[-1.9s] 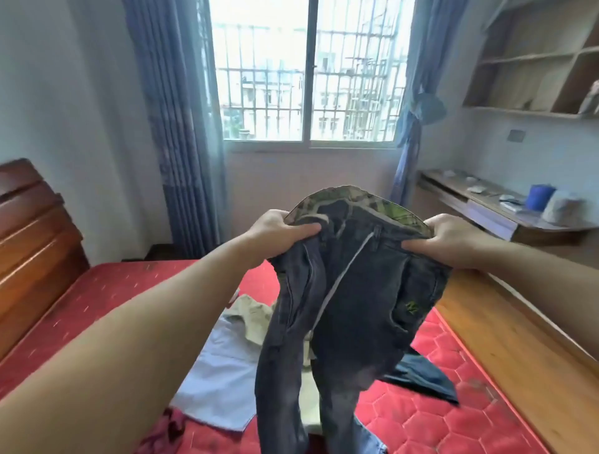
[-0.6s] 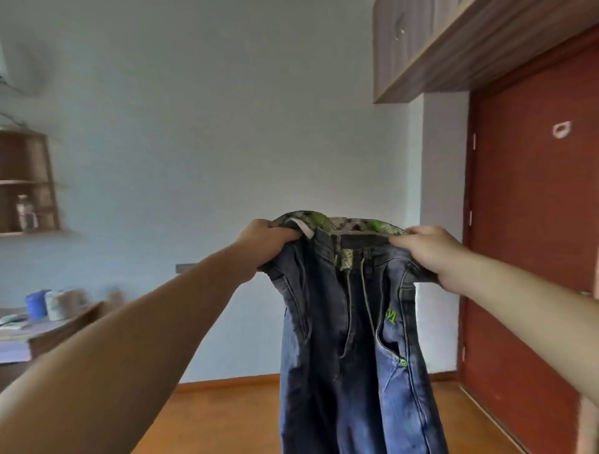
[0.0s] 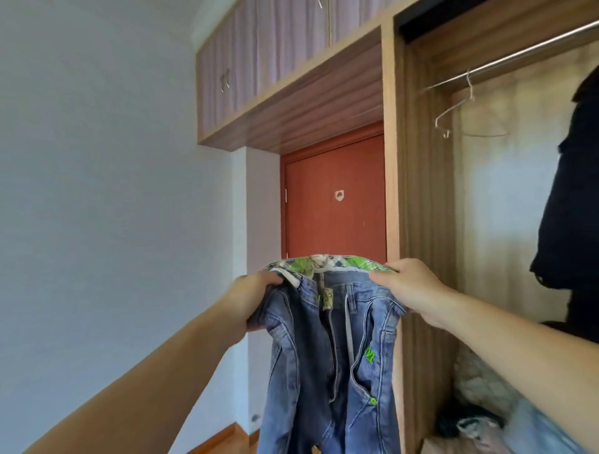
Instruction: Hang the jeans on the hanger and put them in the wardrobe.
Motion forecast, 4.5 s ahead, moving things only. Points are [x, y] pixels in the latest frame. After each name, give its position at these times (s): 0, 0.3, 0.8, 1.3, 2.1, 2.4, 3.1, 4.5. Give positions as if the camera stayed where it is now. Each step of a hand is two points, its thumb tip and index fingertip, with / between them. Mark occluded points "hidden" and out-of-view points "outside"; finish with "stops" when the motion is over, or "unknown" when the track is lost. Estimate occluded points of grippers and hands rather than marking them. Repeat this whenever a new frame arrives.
blue jeans: [332, 370] [403, 317] [487, 261] [465, 215] [453, 195] [454, 195] [462, 211] [520, 396]
pink wire hanger: [471, 117] [471, 117] [471, 117] [471, 117] [468, 121] [476, 116] [544, 186] outside
left hand: [284, 280]/[283, 285] [384, 262]/[381, 267] [506, 241]/[487, 216] [461, 175]/[459, 174] [457, 161]/[450, 161] [456, 157]/[450, 159] [465, 167]/[459, 170] [492, 284]/[497, 290]
right hand: [371, 271]/[373, 283] [434, 246]/[438, 260] [477, 193]/[491, 200] [447, 152]/[459, 159] [458, 121]/[457, 133] [465, 114]/[467, 121] [501, 167]/[505, 168] [561, 309]/[580, 340]

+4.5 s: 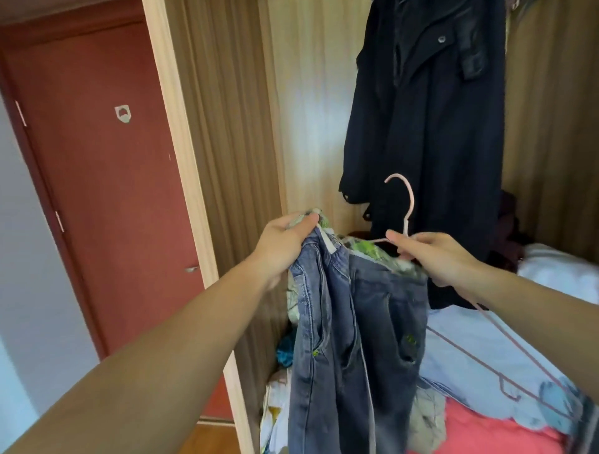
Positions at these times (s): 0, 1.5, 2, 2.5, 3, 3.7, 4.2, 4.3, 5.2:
blue jeans: [354, 346] [391, 383] [378, 376] [356, 375] [352, 380] [385, 375] [396, 376] [393, 378] [382, 388]
pink wire hanger: [459, 314] hidden [387, 179] [377, 218] [383, 263] [399, 270] [380, 284] [379, 286] [373, 268]
left hand: [317, 213]/[323, 219] [365, 243]/[367, 251] [356, 230]/[364, 239] [335, 225]/[345, 232] [285, 235]/[297, 243] [283, 239]/[290, 242] [312, 233]/[294, 252] [315, 240]/[302, 261] [354, 234]/[353, 253]

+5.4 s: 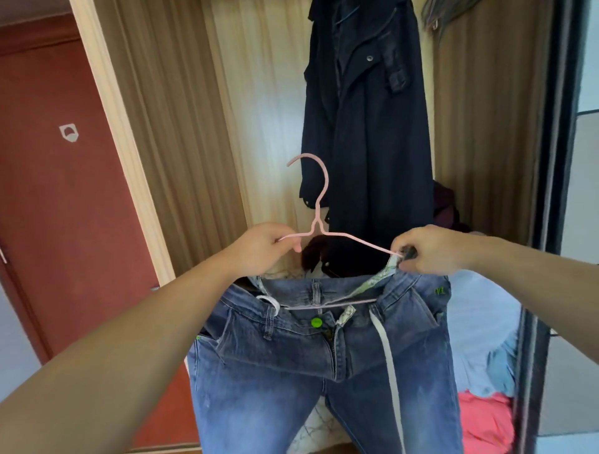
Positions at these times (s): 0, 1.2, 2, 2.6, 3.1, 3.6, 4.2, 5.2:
blue jeans: [328, 365] [386, 352] [422, 346] [417, 350] [461, 332] [466, 323] [390, 243] [258, 95]
pink wire hanger: [318, 267] [350, 225] [399, 217] [368, 201] [378, 155] [371, 155] [331, 23] outside
left hand: [297, 235]/[298, 253] [330, 270]/[319, 272] [341, 246]/[345, 240] [389, 207]/[400, 223] [434, 160]/[431, 174] [443, 156]/[440, 162] outside/[408, 33] [239, 173]/[198, 119]
right hand: [397, 267]/[396, 267] [358, 179]/[375, 200] [404, 193]/[425, 204] [382, 189]/[380, 190] [371, 130]/[379, 155] [440, 148]/[471, 172] [404, 16]/[405, 61] outside

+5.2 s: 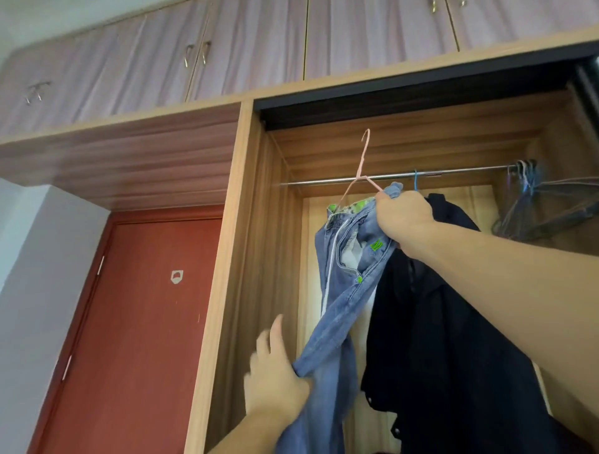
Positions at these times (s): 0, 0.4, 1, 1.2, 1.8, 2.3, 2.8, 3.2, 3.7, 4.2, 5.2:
blue jeans: [339, 309] [315, 276] [317, 279] [322, 271] [319, 273] [319, 275] [320, 285] [316, 299] [314, 305] [313, 328] [305, 383]
pink wire hanger: [360, 190] [326, 173] [325, 201] [332, 197] [324, 206] [318, 211] [319, 218] [319, 213] [319, 213] [319, 213] hidden
right hand: [379, 190]/[385, 207] [340, 181]/[351, 196] [341, 204]/[350, 208] [344, 204]/[350, 205] [335, 215]/[338, 216] [330, 218]/[328, 222] [333, 224]/[334, 227] [328, 236]/[334, 235] [319, 266]/[331, 264] [318, 344]/[327, 337] outside/[359, 435]

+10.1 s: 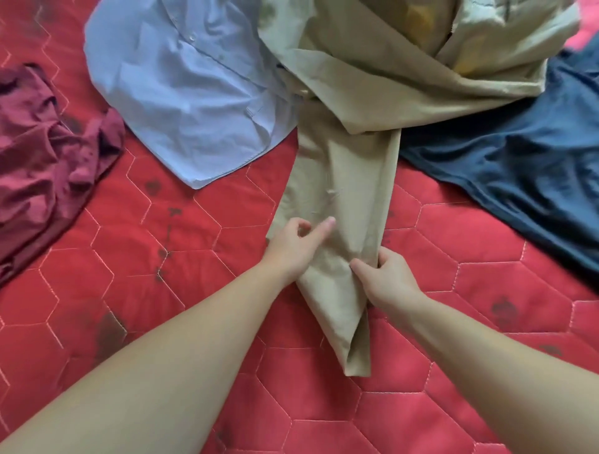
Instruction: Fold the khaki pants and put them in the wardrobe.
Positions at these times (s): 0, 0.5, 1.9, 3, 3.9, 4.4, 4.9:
khaki pants: [374, 84] [388, 116] [490, 356] outside hidden hidden hidden
left hand: [336, 218]/[314, 226] [438, 302]/[424, 292] outside/[444, 334] unknown
right hand: [355, 263]/[347, 261] [453, 323]/[427, 334] outside unknown

